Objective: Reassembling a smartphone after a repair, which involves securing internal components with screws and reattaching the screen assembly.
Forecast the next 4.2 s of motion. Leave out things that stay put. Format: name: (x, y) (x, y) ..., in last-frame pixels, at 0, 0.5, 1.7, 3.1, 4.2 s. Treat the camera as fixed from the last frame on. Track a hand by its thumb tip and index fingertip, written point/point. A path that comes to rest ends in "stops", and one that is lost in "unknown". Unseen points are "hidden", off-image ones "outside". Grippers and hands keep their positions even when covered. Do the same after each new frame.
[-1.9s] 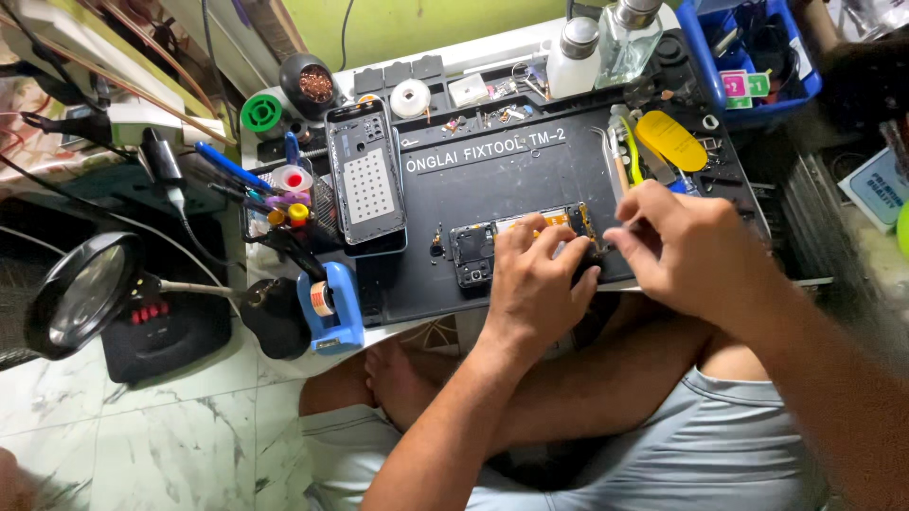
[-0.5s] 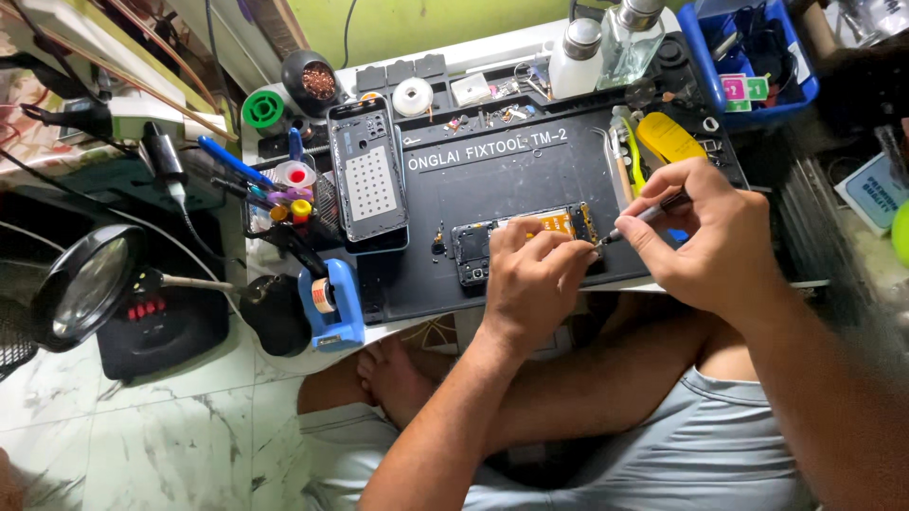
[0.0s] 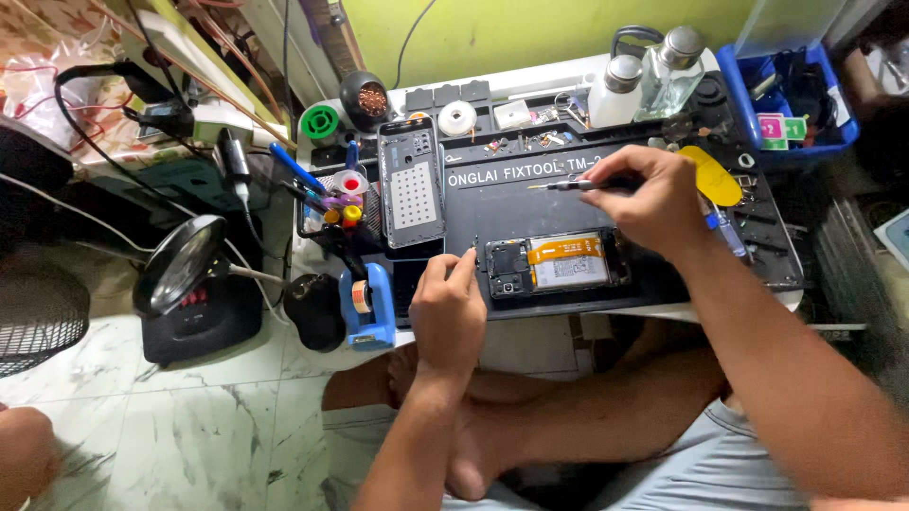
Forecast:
opened black smartphone: (555, 264) (555, 264) (479, 250) (489, 247) (520, 253)
black precision screwdriver: (582, 185) (529, 193) stops
left hand: (465, 270)/(472, 251) (451, 271)/(461, 246) (479, 246)/(503, 215) (511, 246)/(465, 202) (511, 241)/(530, 211)
right hand: (586, 194)/(587, 181) (535, 251)/(530, 220) (544, 280)/(541, 236) (566, 276)/(574, 228) (602, 238)/(597, 223)

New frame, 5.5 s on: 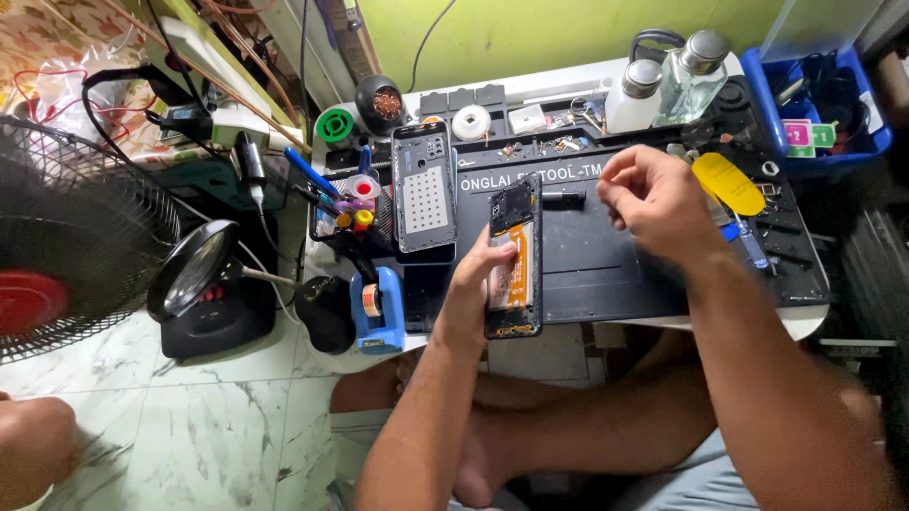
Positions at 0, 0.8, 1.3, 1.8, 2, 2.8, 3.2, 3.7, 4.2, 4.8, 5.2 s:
opened black smartphone: (514, 258) (535, 264) (541, 264) (532, 264) (523, 259) (524, 230) (523, 234) (534, 191) (515, 208) (505, 206) (498, 202)
black precision screwdriver: (548, 200) (548, 200) (548, 200) (548, 200) (548, 200) (605, 181) (610, 198) (592, 198) stops
left hand: (511, 247)/(520, 209) (536, 253)/(543, 218) (539, 249)/(521, 197) (527, 250)/(505, 197) (519, 248)/(497, 195) (546, 238)/(524, 220) (537, 252)/(540, 253) (460, 220)/(437, 179) (540, 223)/(480, 182) (538, 225)/(476, 176) (525, 223)/(475, 176)
right hand: (603, 188)/(599, 179) (581, 210)/(585, 198) (582, 214)/(588, 209) (604, 196)/(602, 196) (586, 224)/(578, 207) (613, 185)/(622, 167) (604, 204)/(608, 187) (579, 238)/(568, 207) (571, 250)/(560, 219) (562, 249)/(551, 218) (555, 240)/(547, 216)

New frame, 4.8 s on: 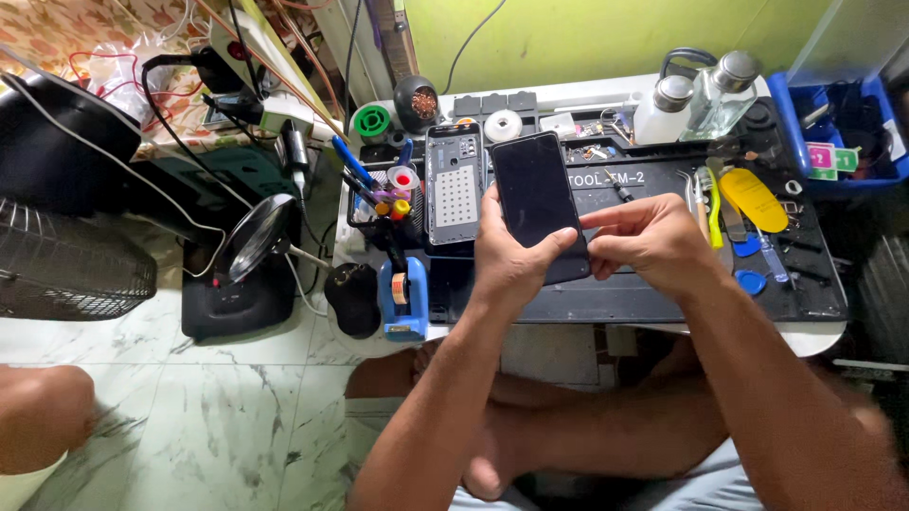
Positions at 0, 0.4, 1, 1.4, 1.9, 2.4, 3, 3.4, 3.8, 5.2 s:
opened black smartphone: (540, 207) (533, 203) (491, 195) (470, 180) (488, 192) (546, 218) (575, 236) (575, 238) (579, 238) (594, 248)
small SIM tray with pink and green cards: hidden hidden (568, 221) hidden hidden hidden (498, 224) stops
left hand: (574, 227)/(514, 177) (561, 224)/(513, 177) (519, 207)/(476, 173) (491, 188)/(452, 158) (500, 199)/(475, 171) (568, 235)/(540, 203) (599, 259)/(563, 193) (603, 261)/(562, 194) (609, 266)/(558, 193) (624, 309)/(566, 204)
right hand: (591, 253)/(583, 223) (586, 244)/(578, 221) (584, 221)/(580, 207) (516, 216)/(517, 204) (515, 209)/(518, 201) (590, 269)/(580, 246) (609, 291)/(603, 257) (608, 294)/(602, 244) (610, 287)/(602, 239) (622, 266)/(616, 238)

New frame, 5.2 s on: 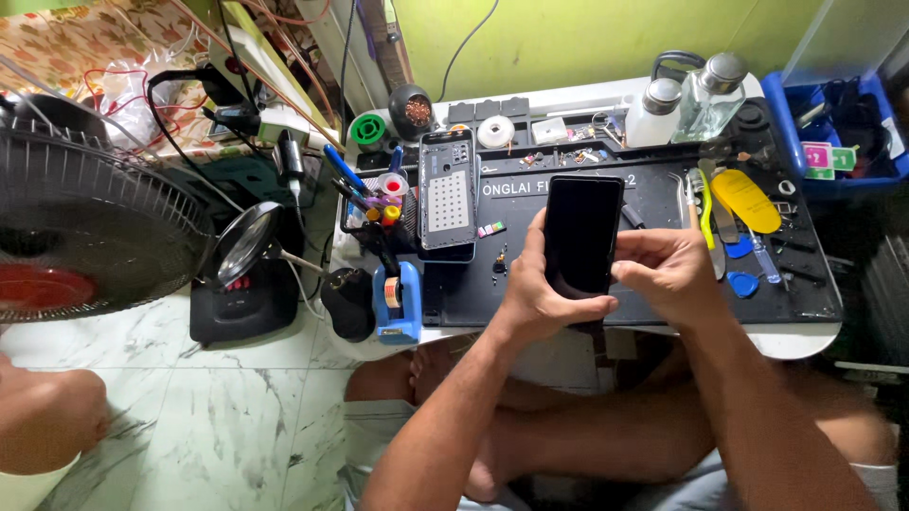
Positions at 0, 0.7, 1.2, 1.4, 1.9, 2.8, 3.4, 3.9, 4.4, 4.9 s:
opened black smartphone: (581, 250) (581, 254) (585, 261) (588, 263) (586, 264) (584, 267) (574, 271) (575, 258) (566, 269) (561, 270)
left hand: (609, 310)/(552, 207) (598, 314)/(553, 203) (593, 321)/(568, 208) (594, 324)/(572, 211) (586, 327)/(570, 213) (576, 331)/(567, 214) (554, 337)/(567, 220) (565, 319)/(570, 213) (550, 329)/(576, 227) (540, 331)/(571, 222)
right hand: (611, 267)/(604, 240) (608, 260)/(603, 236) (626, 254)/(629, 195) (635, 244)/(634, 200) (645, 238)/(642, 203) (653, 234)/(647, 215) (647, 250)/(642, 234) (648, 254)/(636, 218) (643, 280)/(620, 223) (639, 282)/(618, 229)

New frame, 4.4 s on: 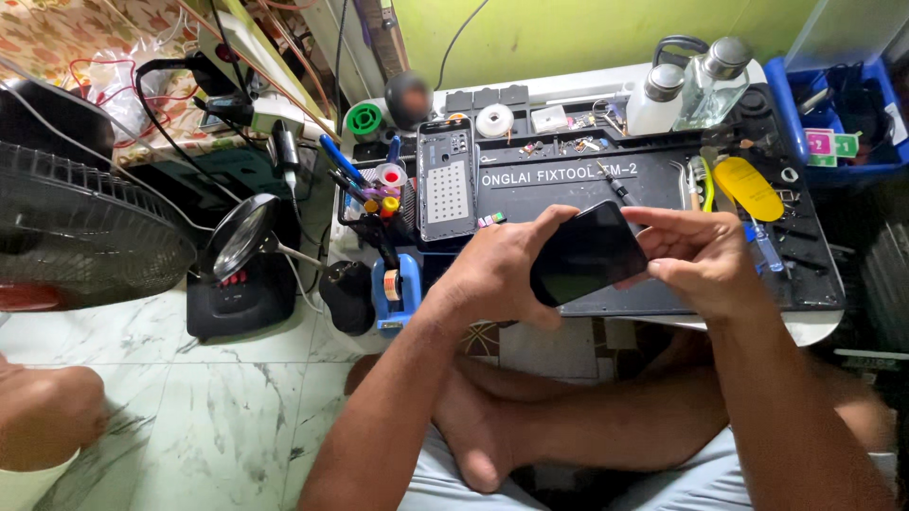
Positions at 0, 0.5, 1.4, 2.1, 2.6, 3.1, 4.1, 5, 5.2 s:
opened black smartphone: (571, 261) (566, 263) (571, 257) (566, 274) (567, 281) (563, 278) (578, 268) (576, 269) (567, 267)
left hand: (556, 322)/(581, 219) (546, 324)/(577, 214) (598, 298)/(598, 207) (518, 298)/(650, 243) (511, 307)/(657, 253) (516, 302)/(643, 241) (573, 323)/(576, 210) (565, 325)/(575, 205) (554, 325)/(579, 208)
right hand: (649, 272)/(626, 214) (645, 274)/(623, 220) (606, 283)/(605, 213) (653, 285)/(649, 248) (659, 296)/(657, 262) (646, 286)/(643, 255) (641, 262)/(645, 229) (649, 268)/(649, 250) (651, 278)/(643, 263)

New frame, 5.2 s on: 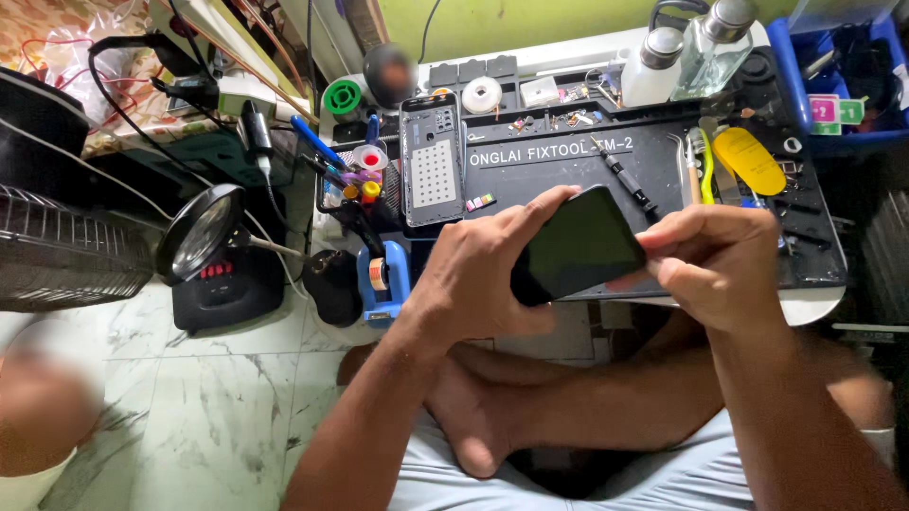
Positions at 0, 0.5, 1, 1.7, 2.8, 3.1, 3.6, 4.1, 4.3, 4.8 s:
opened black smartphone: (561, 251) (545, 260) (541, 265) (547, 255) (564, 235) (565, 235) (573, 186) (538, 188) (532, 190) (532, 194)
left hand: (548, 313)/(573, 188) (536, 311)/(576, 207) (539, 310)/(581, 216) (542, 292)/(602, 200) (555, 260)/(602, 189) (558, 262)/(608, 201) (574, 198)/(555, 120) (579, 201)/(508, 146) (579, 210)/(478, 150) (573, 235)/(464, 148)
right hand: (650, 260)/(641, 245) (637, 288)/(606, 244) (634, 297)/(600, 245) (640, 291)/(610, 225) (638, 257)/(632, 202) (659, 252)/(639, 213) (671, 242)/(663, 198) (611, 256)/(608, 234) (602, 264)/(598, 251) (594, 276)/(588, 243)

